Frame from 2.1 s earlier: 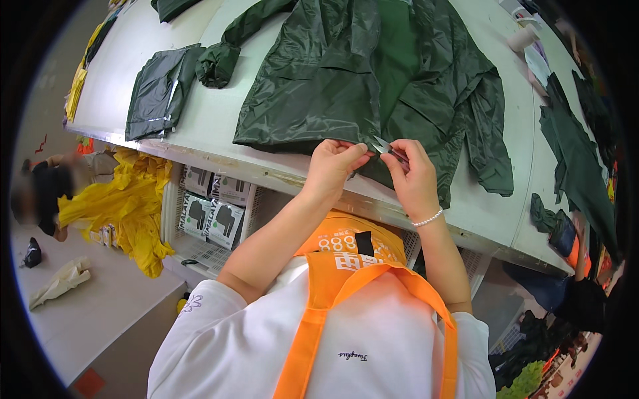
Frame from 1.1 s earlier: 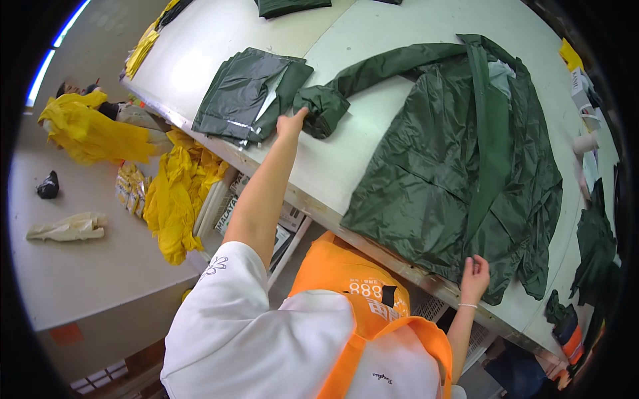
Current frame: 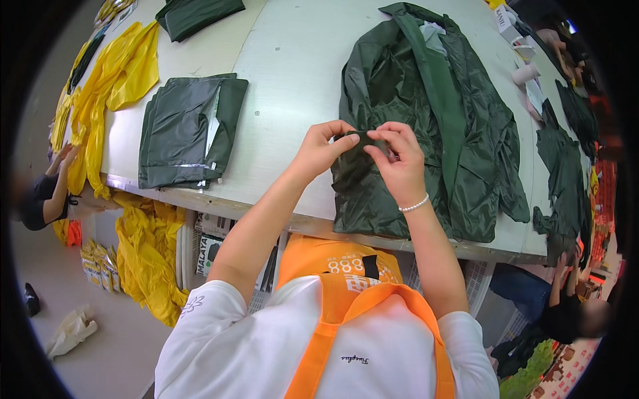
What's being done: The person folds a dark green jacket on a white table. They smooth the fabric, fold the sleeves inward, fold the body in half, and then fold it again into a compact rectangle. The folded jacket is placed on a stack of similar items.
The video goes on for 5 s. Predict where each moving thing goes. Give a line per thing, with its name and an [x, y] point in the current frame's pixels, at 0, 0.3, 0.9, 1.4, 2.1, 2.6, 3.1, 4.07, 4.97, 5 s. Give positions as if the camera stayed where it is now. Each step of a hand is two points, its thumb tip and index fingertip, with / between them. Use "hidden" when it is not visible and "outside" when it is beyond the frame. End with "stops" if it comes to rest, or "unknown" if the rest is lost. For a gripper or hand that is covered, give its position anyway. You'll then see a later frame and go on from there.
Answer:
dark green rain jacket: [424, 130] [432, 132] [440, 124] [437, 123] [438, 129] [445, 128] [450, 137] [459, 142] stops
small metal thread snips: [391, 152] [403, 151] [393, 140] [383, 128] hidden hidden [409, 171] [449, 190] [436, 181] [427, 180]
left hand: [354, 139]/[353, 141] [370, 136]/[374, 135] [363, 119]/[365, 118] [363, 115]/[365, 115] [342, 215]/[341, 178] [350, 99]/[350, 99] [352, 119]/[351, 118] [390, 160]/[383, 145] [381, 166]/[386, 165] [381, 167]/[386, 166]
right hand: [369, 148]/[373, 135] [385, 142]/[391, 141] [388, 140]/[392, 135] [381, 131]/[386, 123] [414, 117]/[420, 116] [387, 144]/[397, 137] [390, 168]/[401, 165] [434, 178]/[446, 180] [425, 183]/[430, 173] [418, 183]/[423, 173]

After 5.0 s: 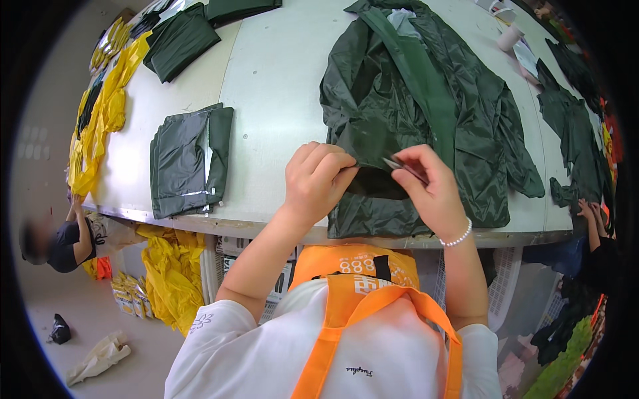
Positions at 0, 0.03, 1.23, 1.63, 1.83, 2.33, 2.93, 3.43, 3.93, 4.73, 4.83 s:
dark green rain jacket: [419, 120] [420, 120] [422, 127] [434, 146] [432, 142] [449, 156] [479, 155] [474, 159] [509, 178] [507, 173] [508, 172]
small metal thread snips: [407, 171] [398, 171] [400, 200] [479, 217] [476, 223] [504, 219] [549, 198] [539, 211] [550, 221] [537, 211] [536, 204]
left hand: [348, 166]/[346, 164] [348, 167]/[347, 165] [276, 195]/[275, 193] [348, 236]/[335, 228] [396, 231]/[404, 200] [463, 211]/[455, 207] [514, 180]/[510, 187] [512, 207]/[505, 213] [521, 212]/[519, 202] [531, 199]/[526, 193] [532, 191]/[528, 183]
right hand: [395, 175]/[400, 163] [388, 176]/[393, 165] [386, 208]/[392, 195] [476, 227]/[479, 210] [484, 226]/[480, 212] [500, 222]/[500, 209] [547, 192]/[544, 197] [545, 192]/[548, 199] [544, 215]/[546, 207] [529, 208]/[529, 203] [530, 205]/[528, 203]

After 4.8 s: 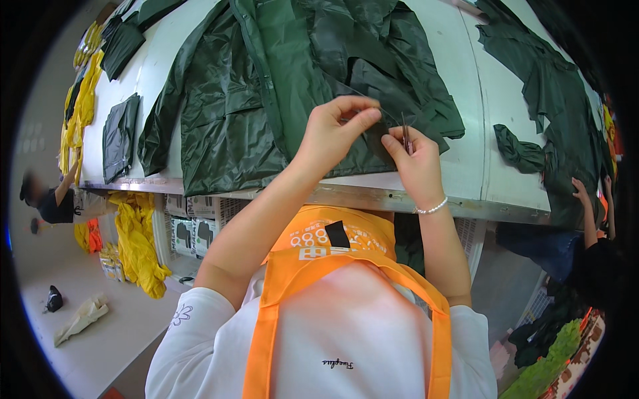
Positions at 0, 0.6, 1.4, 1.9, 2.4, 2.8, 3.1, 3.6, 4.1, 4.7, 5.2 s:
dark green rain jacket: [305, 90] [316, 92] [280, 85] [283, 82] [284, 80] [283, 81] [287, 81] [287, 81] [288, 80] [275, 84] [284, 79]
small metal thread snips: [406, 138] [493, 149] [417, 122] [411, 116] [384, 115] [383, 109] [384, 116] [383, 113] [400, 124] [361, 160] [460, 146]
left hand: [372, 112]/[372, 103] [242, 189]/[241, 180] [313, 105]/[332, 109] [345, 127]/[342, 108] [351, 117]/[357, 115] [344, 101]/[354, 102] [353, 104]/[361, 108] [354, 104]/[360, 111] [350, 96]/[360, 97] [317, 72]/[310, 70] [367, 143]/[366, 128]
right hand: [386, 137]/[388, 136] [469, 128]/[469, 126] [387, 121]/[386, 111] [384, 120]/[391, 113] [368, 109]/[372, 102] [382, 113]/[390, 103] [374, 116]/[382, 110] [374, 114]/[384, 106] [375, 140]/[381, 115] [331, 168]/[343, 148] [435, 158]/[436, 153]

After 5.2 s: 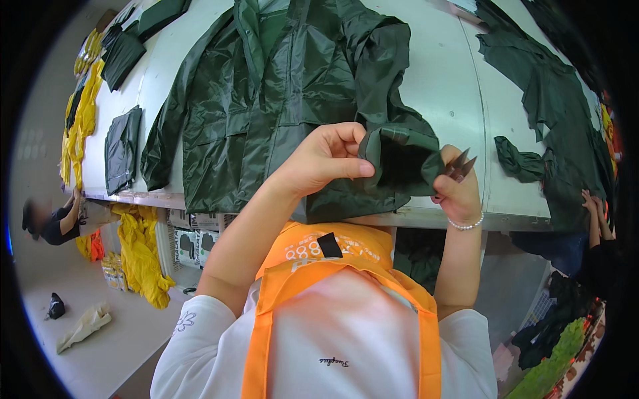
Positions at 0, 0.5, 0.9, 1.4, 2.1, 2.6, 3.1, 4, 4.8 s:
dark green rain jacket: [288, 105] [292, 107] [296, 109] [304, 108] [311, 108] [292, 125] [271, 109] [263, 139] [266, 140]
small metal thread snips: [460, 167] [458, 178] [471, 182] [453, 181] [424, 181] [488, 122] [489, 138] stops
left hand: [370, 171]/[369, 154] [366, 144]/[353, 134] [348, 136]/[345, 112] [377, 163]/[378, 153] [391, 184]/[394, 163] [223, 208]/[232, 211] [240, 190]/[260, 188] [254, 212]/[259, 206] [277, 198]/[284, 204]
right hand: [436, 183]/[437, 176] [434, 167]/[449, 168] [443, 168]/[455, 180] [443, 189]/[453, 171] [419, 179]/[422, 173] [487, 120]/[496, 118] [243, 175]/[250, 166] [295, 207]/[293, 208] [272, 224]/[279, 217]

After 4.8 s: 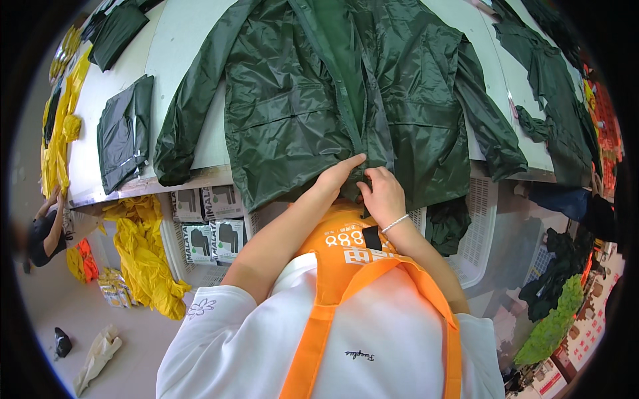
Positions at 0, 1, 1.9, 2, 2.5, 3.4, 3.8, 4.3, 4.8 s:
dark green rain jacket: [349, 95] [351, 96] [351, 104] [351, 105] [351, 105] [326, 102] [330, 82] [328, 65] [320, 53]
left hand: [364, 155]/[365, 163] [364, 162]/[362, 173] [359, 166]/[361, 177] [360, 168]/[362, 179] [341, 173]/[353, 177] [355, 232]/[335, 226] [328, 119]/[332, 131] [320, 22]/[306, 28] [306, 13]/[306, 22]
right hand: [362, 183]/[368, 175] [365, 178]/[363, 178] [368, 178]/[370, 180] [369, 178]/[371, 180] [364, 180]/[365, 182] outside [342, 8]/[345, 7] [327, 21]/[329, 21] [311, 20]/[316, 20]

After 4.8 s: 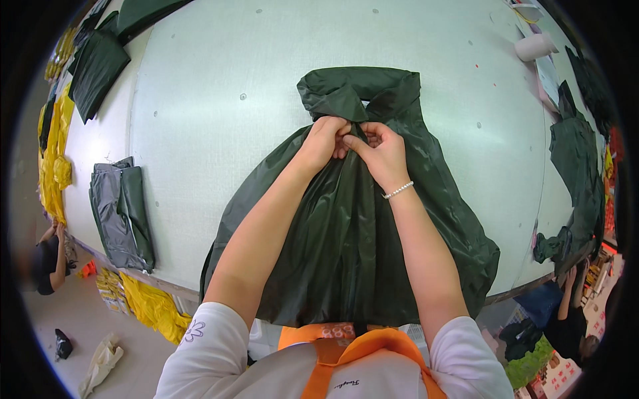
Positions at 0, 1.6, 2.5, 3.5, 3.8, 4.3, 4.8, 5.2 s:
dark green rain jacket: [354, 204] [347, 238] [350, 234] [366, 224] [355, 229] [344, 235] [345, 235] [347, 222]
small metal thread snips: [535, 235] [535, 235] [535, 235] [528, 221] [496, 188] [377, 206] [378, 198] [500, 184]
left hand: [343, 121]/[342, 139] [348, 233]/[345, 237] [324, 162]/[320, 162] [331, 191]/[332, 193] [351, 195]/[352, 195] [357, 194]/[358, 199] [348, 204]/[347, 208] [290, 321]/[281, 322]
right hand: [350, 137]/[356, 131] [348, 247]/[358, 244] [351, 240]/[357, 242] [528, 227]/[529, 228] [499, 198]/[493, 189] [382, 190]/[360, 200] [382, 184]/[363, 192] [504, 188]/[502, 182]

